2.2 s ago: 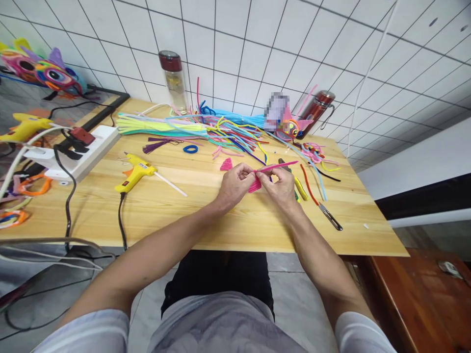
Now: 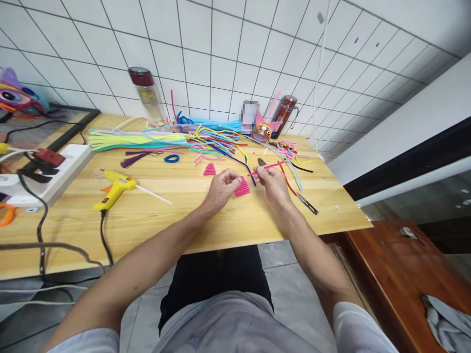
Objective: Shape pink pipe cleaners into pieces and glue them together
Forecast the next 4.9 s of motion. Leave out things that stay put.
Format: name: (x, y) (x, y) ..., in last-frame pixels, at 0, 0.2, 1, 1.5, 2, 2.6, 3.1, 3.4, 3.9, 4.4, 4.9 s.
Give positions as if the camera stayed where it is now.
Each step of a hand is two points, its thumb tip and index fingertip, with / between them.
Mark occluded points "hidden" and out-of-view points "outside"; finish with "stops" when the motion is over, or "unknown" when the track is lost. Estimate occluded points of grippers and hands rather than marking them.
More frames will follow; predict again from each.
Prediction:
pink pipe cleaner: (266, 168) (270, 167) (304, 181) stops
pink pipe cleaner triangle: (242, 188) (240, 187) (236, 180) (235, 181) (236, 181) (237, 181) (237, 181) (237, 182) (236, 182) (238, 174) (241, 178)
left hand: (242, 180)/(239, 181) (240, 177)/(236, 179) (234, 171)/(231, 174) (236, 171)/(231, 175) (237, 172)/(232, 176) (238, 172)/(232, 175) (238, 172)/(233, 176) (237, 172)/(233, 176) (238, 171)/(233, 176) (232, 168)/(227, 173) (234, 173)/(230, 177)
right hand: (252, 170)/(250, 177) (263, 165)/(260, 173) (256, 171)/(255, 168) (234, 174)/(234, 173) (237, 174)/(235, 175) (236, 173)/(235, 174) (237, 173)/(236, 175) (236, 173)/(236, 176) (236, 174)/(235, 177) (232, 175)/(233, 171) (233, 173)/(234, 172)

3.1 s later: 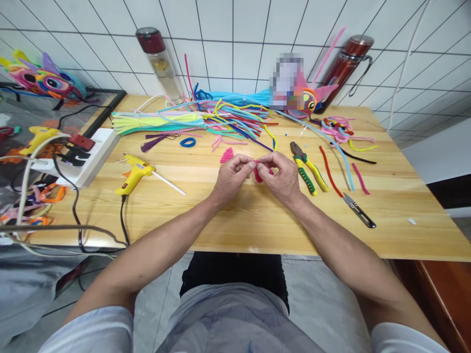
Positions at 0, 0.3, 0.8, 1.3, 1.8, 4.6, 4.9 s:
pink pipe cleaner triangle: (258, 175) (258, 175) (256, 175) (261, 164) (264, 170) (265, 170) (264, 164)
pink pipe cleaner animal head: (307, 99) (307, 99) (307, 99) (307, 99) (307, 99) hidden (314, 107)

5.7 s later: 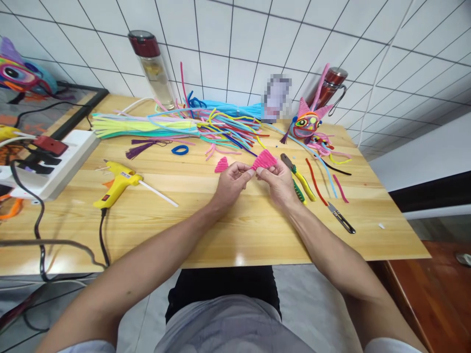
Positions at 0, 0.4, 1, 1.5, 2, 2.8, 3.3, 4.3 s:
right hand: (255, 168)/(262, 165) (256, 169)/(266, 161) (253, 173)/(262, 158) (254, 173)/(263, 159) (253, 172)/(262, 164) (252, 172)/(257, 177) stops

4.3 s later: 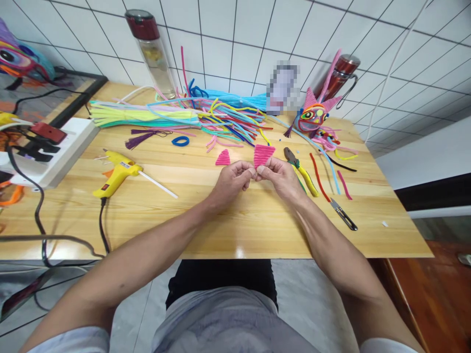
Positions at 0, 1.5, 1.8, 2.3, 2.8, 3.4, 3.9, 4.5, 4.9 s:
pink pipe cleaner triangle: (263, 155) (250, 168) (247, 172) (243, 176) (260, 156) (262, 156) (248, 174) stops
left hand: (257, 171)/(254, 174) (233, 148)/(235, 159) (232, 149)/(236, 159) (233, 150)/(236, 159) (255, 166)/(251, 171) (253, 167)/(249, 173) (236, 155)/(237, 161) stops
right hand: (255, 166)/(259, 173) (256, 172)/(256, 175) (252, 175)/(254, 177) (251, 179)/(251, 183) (253, 166)/(261, 175) (253, 169)/(258, 174) (259, 176)/(258, 178) (257, 175)/(255, 178) (258, 173)/(254, 176)

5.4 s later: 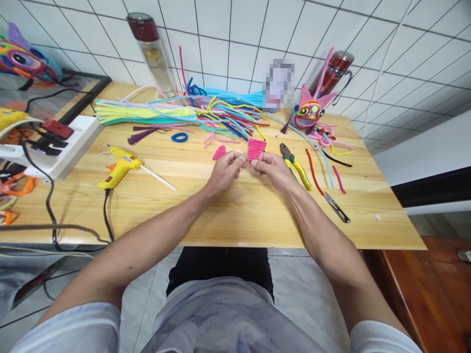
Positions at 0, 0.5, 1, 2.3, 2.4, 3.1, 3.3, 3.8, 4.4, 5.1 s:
pink pipe cleaner triangle: (255, 149) (254, 150) (251, 156) (243, 169) (242, 170) (244, 176) (248, 177) hidden hidden hidden
pink pipe cleaner triangle: (219, 152) (219, 152) (219, 152) (219, 152) (219, 152) (219, 152) (219, 152) (219, 152) (219, 152) (248, 169)
left hand: (246, 157)/(244, 165) (253, 162)/(247, 170) (252, 165)/(252, 162) (246, 155)/(243, 162) (244, 155)/(242, 162) (233, 149)/(233, 146) (243, 162)/(244, 156) (266, 203)/(254, 172) (263, 197)/(256, 174) (248, 208)/(243, 172)
right hand: (250, 163)/(258, 169) (250, 162)/(255, 167) (252, 162)/(254, 166) (244, 163)/(247, 169) (243, 163)/(244, 169) (248, 168)/(249, 171) (269, 158)/(260, 157) (267, 160)/(258, 160) (247, 156)/(242, 152) (251, 177)/(246, 163)

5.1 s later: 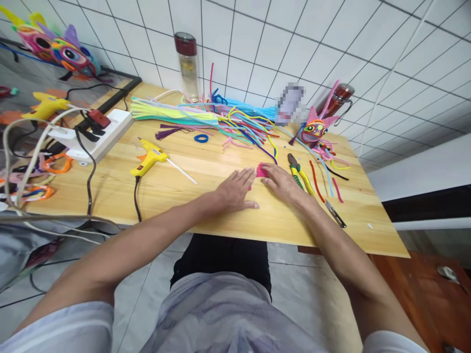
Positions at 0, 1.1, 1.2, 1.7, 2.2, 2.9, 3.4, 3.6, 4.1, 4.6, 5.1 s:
left hand: (258, 207)/(255, 175) (259, 196)/(251, 166) (258, 197)/(250, 169) (256, 190)/(249, 163) (256, 192)/(251, 165) (258, 191)/(254, 164) (263, 179)/(252, 156) (239, 145)/(238, 139) (218, 135)/(230, 129) (262, 138)/(265, 133) (239, 136)/(260, 137)
right hand: (263, 180)/(258, 167) (249, 186)/(256, 163) (247, 184)/(254, 164) (244, 184)/(251, 164) (246, 185)/(251, 163) (247, 185)/(253, 164) (258, 172)/(262, 155) (305, 134)/(276, 127) (271, 138)/(254, 132) (293, 139)/(270, 130) (271, 137)/(256, 132)

